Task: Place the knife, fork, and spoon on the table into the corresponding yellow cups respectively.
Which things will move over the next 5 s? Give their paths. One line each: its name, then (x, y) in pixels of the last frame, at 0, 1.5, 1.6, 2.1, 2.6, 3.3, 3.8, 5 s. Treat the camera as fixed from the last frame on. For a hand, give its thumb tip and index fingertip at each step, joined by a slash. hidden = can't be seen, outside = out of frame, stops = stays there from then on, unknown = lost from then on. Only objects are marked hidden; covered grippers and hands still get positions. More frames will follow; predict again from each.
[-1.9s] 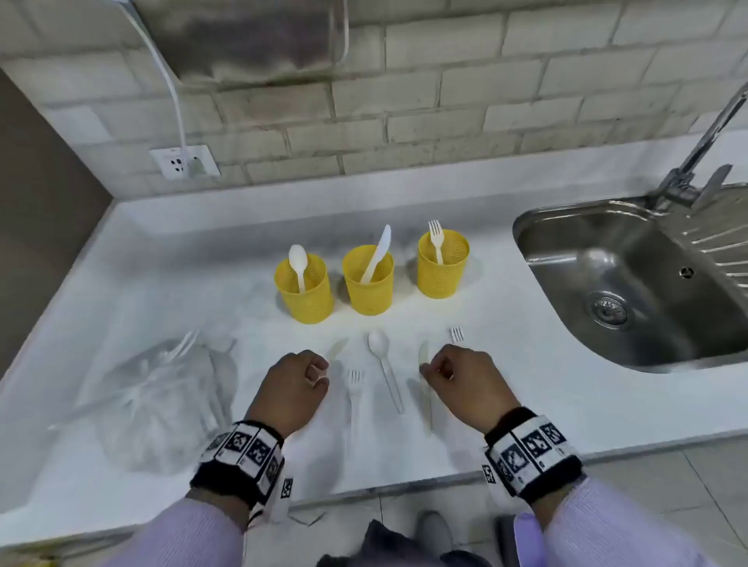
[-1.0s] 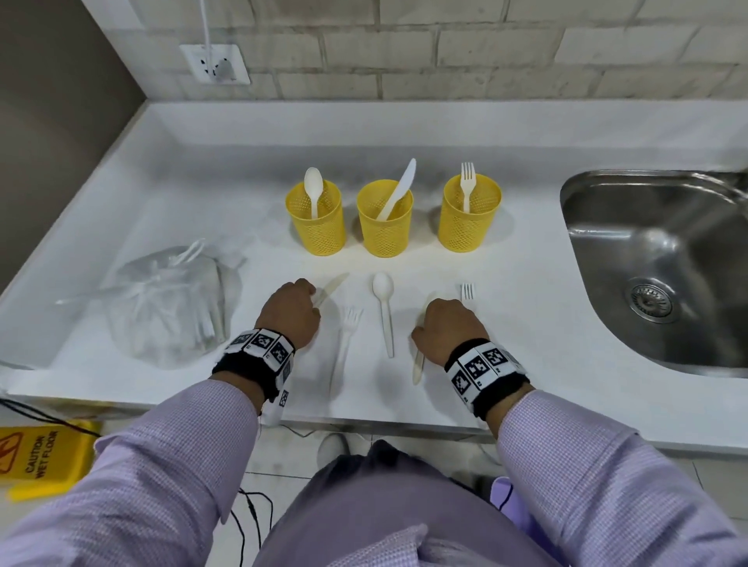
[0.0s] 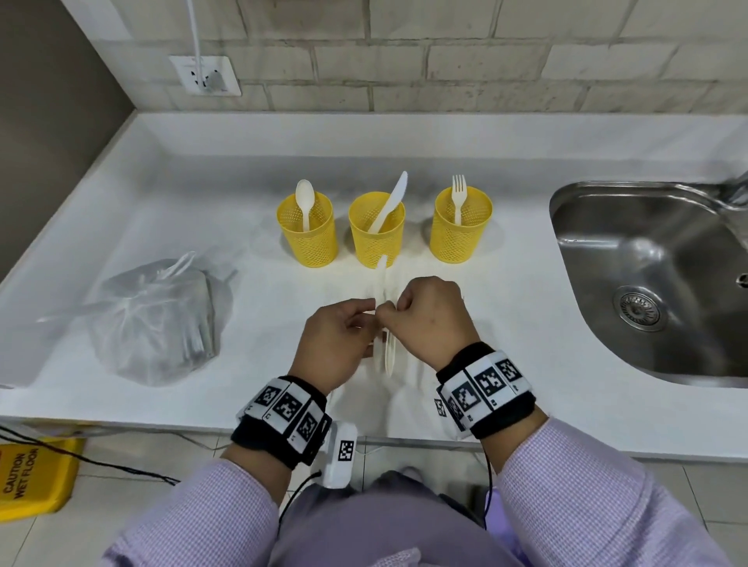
cream plastic knife: (380, 299) (317, 325) (320, 323) (329, 306) (345, 301) (301, 297) (286, 278) (224, 219)
cream plastic knife: (388, 321) (318, 325) (321, 323) (330, 306) (348, 301) (304, 297) (289, 278) (227, 219)
white plastic fork: (336, 357) (336, 357) (337, 355) (352, 340) (377, 338) (342, 322) (326, 303) (261, 244)
white plastic fork: hidden (466, 331) (465, 331) (422, 338) (388, 334) (343, 322) (328, 303) (264, 245)
white plastic spoon: (378, 324) (378, 324) (378, 324) (378, 324) (378, 324) (378, 324) (372, 314) (293, 201)
left hand: (377, 322)/(377, 307) (329, 358)/(312, 352) (335, 363)/(315, 353) (353, 344)/(326, 336) (372, 338)/(351, 332) (341, 336)/(314, 329) (330, 318)/(298, 310) (261, 258)/(232, 249)
right hand: (385, 304)/(405, 319) (459, 326)/(474, 330) (461, 325)/(472, 330) (414, 316)/(427, 323) (384, 315)/(398, 330) (389, 327)/(404, 331) (372, 325)/(384, 328) (310, 199)/(304, 193)

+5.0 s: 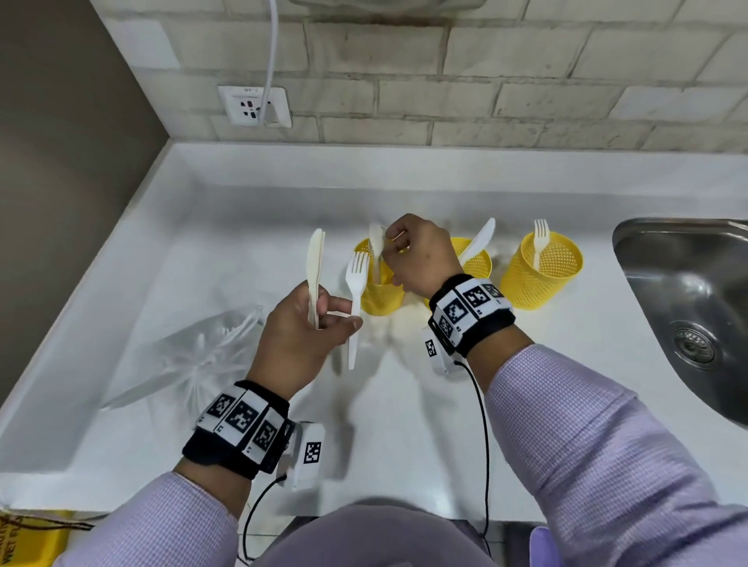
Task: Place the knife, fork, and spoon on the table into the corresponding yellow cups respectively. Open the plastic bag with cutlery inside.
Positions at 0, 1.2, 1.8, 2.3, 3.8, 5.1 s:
cream plastic knife: (313, 278) (427, 263) (496, 266) (480, 250) (462, 250) (462, 250)
cream plastic knife: (317, 278) (431, 264) (500, 266) (487, 251) (469, 251) (469, 251)
white plastic fork: (355, 306) (564, 230) (575, 235) (563, 210) (554, 256) (553, 258)
white plastic fork: (356, 306) (567, 231) (577, 235) (565, 213) (560, 258) (558, 264)
left hand: (358, 323)/(325, 314) (469, 303)/(437, 305) (538, 301)/(524, 288) (513, 255)/(513, 246) (476, 286)/(479, 275) (384, 408)/(389, 392)
right hand: (394, 249)/(388, 242) (564, 216)/(561, 226) (551, 231)/(565, 246) (572, 210)/(557, 213) (570, 280)/(565, 260) (508, 342)/(504, 332)

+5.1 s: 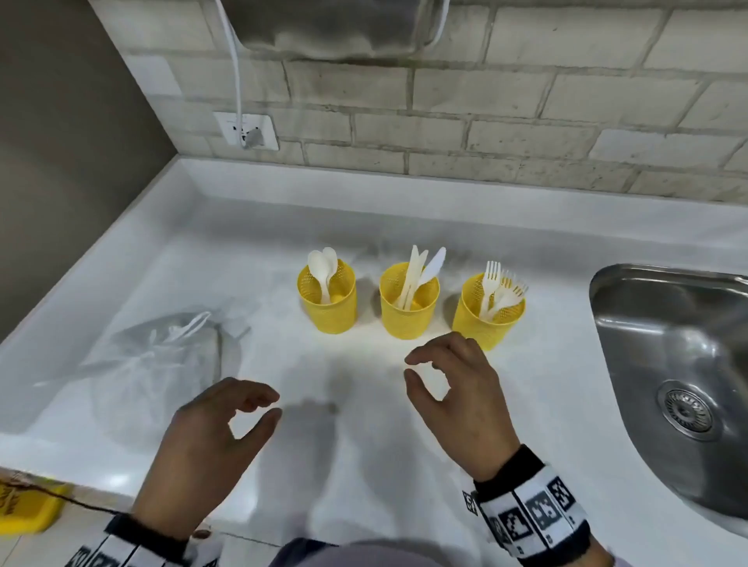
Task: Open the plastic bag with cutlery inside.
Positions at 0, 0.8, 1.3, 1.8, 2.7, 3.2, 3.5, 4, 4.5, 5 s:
translucent plastic bag: (158, 374) (150, 383) (183, 391) (292, 424) (388, 439) (387, 431) (381, 432) (391, 422) (382, 420) (395, 425)
left hand: (279, 421)/(281, 406) (113, 382)/(111, 367) (163, 393)/(163, 369) (271, 425)/(271, 399) (339, 358)/(350, 342) (382, 401)/(393, 394) (383, 379)/(388, 383) (358, 345)/(363, 325) (386, 325)/(384, 335) (321, 291)/(315, 315)
right hand: (411, 374)/(407, 364) (189, 389)/(207, 345) (210, 396)/(229, 361) (327, 434)/(335, 398) (443, 427)/(446, 413) (395, 410)/(406, 395) (404, 412)/(410, 411) (428, 472)/(435, 464) (414, 407)/(415, 409) (509, 371)/(486, 388)

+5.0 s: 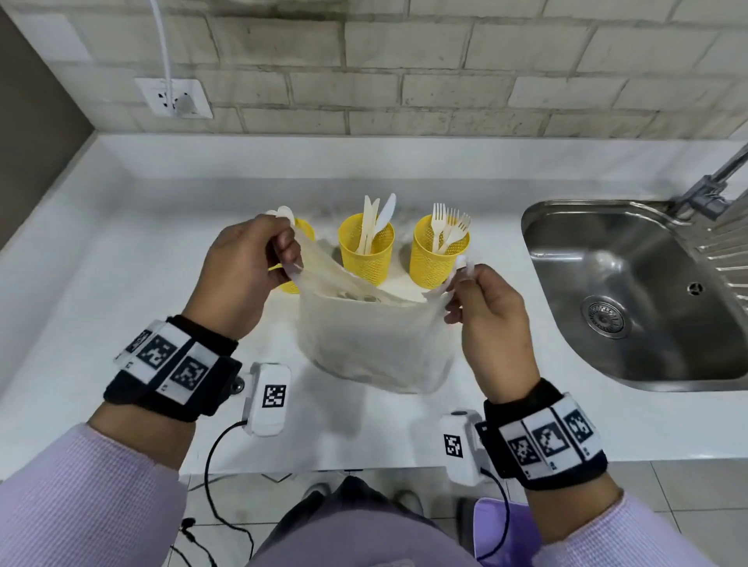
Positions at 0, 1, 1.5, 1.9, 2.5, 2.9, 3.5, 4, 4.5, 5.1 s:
translucent plastic bag: (374, 333) (363, 346) (365, 348) (367, 348) (367, 349) (370, 352) (369, 349) (364, 354) stops
bunch of white plastic cutlery: hidden (373, 320) (363, 323) (371, 331) (363, 328) (370, 329) (369, 333) (366, 346) stops
left hand: (287, 232)/(286, 250) (306, 287)/(319, 290) (298, 341)/(298, 298) (298, 304)/(287, 289) (306, 282)/(322, 305) (329, 308)/(311, 322) (303, 361)/(308, 337) (325, 319)/(303, 316) (300, 302)/(320, 318) (314, 367)/(313, 359)
right hand: (463, 275)/(446, 293) (414, 303)/(427, 308) (437, 305)/(433, 302) (436, 302)/(448, 295) (429, 299)/(420, 305) (422, 313)/(444, 313) (437, 352)/(441, 332) (408, 325)/(430, 312) (438, 304)/(425, 333) (428, 366)/(427, 355)

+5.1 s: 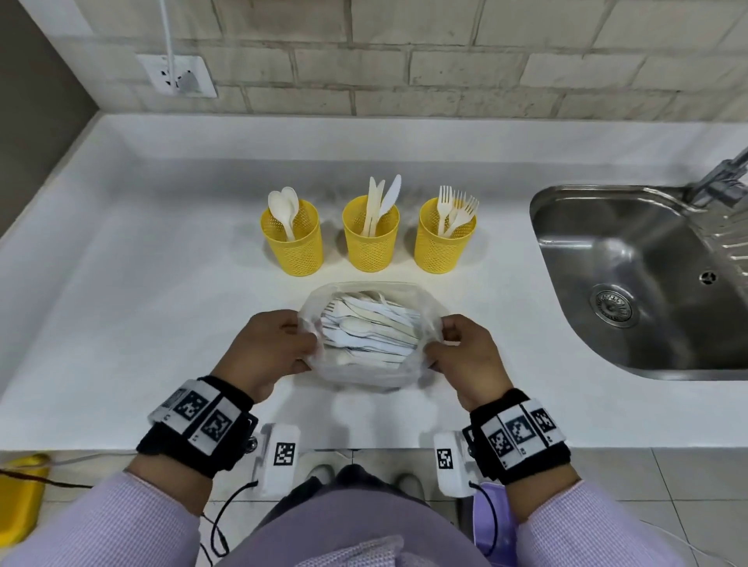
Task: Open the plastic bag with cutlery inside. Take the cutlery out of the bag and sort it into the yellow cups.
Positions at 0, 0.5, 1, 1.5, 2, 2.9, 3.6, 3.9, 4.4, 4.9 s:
translucent plastic bag: (369, 337) (361, 343) (365, 340) (369, 339) (362, 327) (423, 347) (377, 328) (351, 326) (320, 343) (310, 338)
bunch of white plastic cutlery: (369, 329) (367, 335) (368, 325) (370, 327) (370, 326) (379, 333) (364, 328) (353, 329) (347, 326) (345, 324)
left hand: (317, 348)/(316, 339) (294, 316)/(302, 321) (310, 299)/(319, 299) (346, 341)/(328, 314) (376, 384)/(375, 376) (372, 345)/(337, 337) (354, 343)/(323, 323) (346, 341)/(323, 337) (343, 338)/(329, 325) (337, 333)/(326, 320)
right hand: (431, 349)/(430, 338) (436, 321)/(437, 321) (430, 300)/(432, 304) (417, 326)/(425, 305) (399, 354)/(395, 357) (396, 342)/(415, 339) (386, 335)/(401, 335) (372, 332)/(388, 339) (362, 327)/(379, 324) (363, 328)/(381, 333)

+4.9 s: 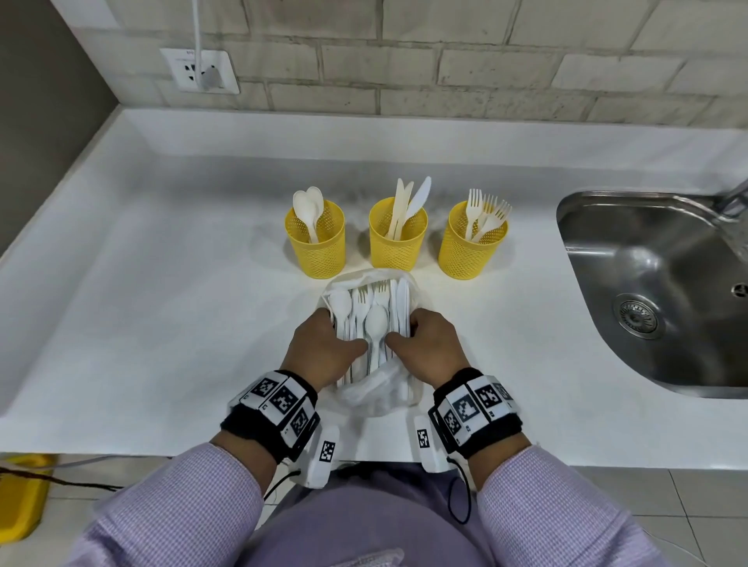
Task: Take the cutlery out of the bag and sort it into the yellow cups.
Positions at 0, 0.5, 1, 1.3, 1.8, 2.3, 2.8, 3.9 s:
bunch of white plastic cutlery: (370, 331) (370, 330) (369, 330) (370, 329) (372, 317) (374, 310) (377, 309) (390, 297)
left hand: (362, 340)/(350, 326) (362, 343)/(361, 332) (362, 351)/(367, 339) (371, 349)/(375, 323) (369, 340)/(366, 323) (394, 335)/(383, 286) (397, 326)/(398, 289) (419, 311)/(408, 263)
right hand: (389, 335)/(408, 341) (392, 337)/(389, 337) (383, 328)/(391, 330) (389, 333)/(390, 336) (401, 305)/(414, 304) (380, 300)/(370, 294) (379, 292)/(380, 284) (373, 234)/(384, 211)

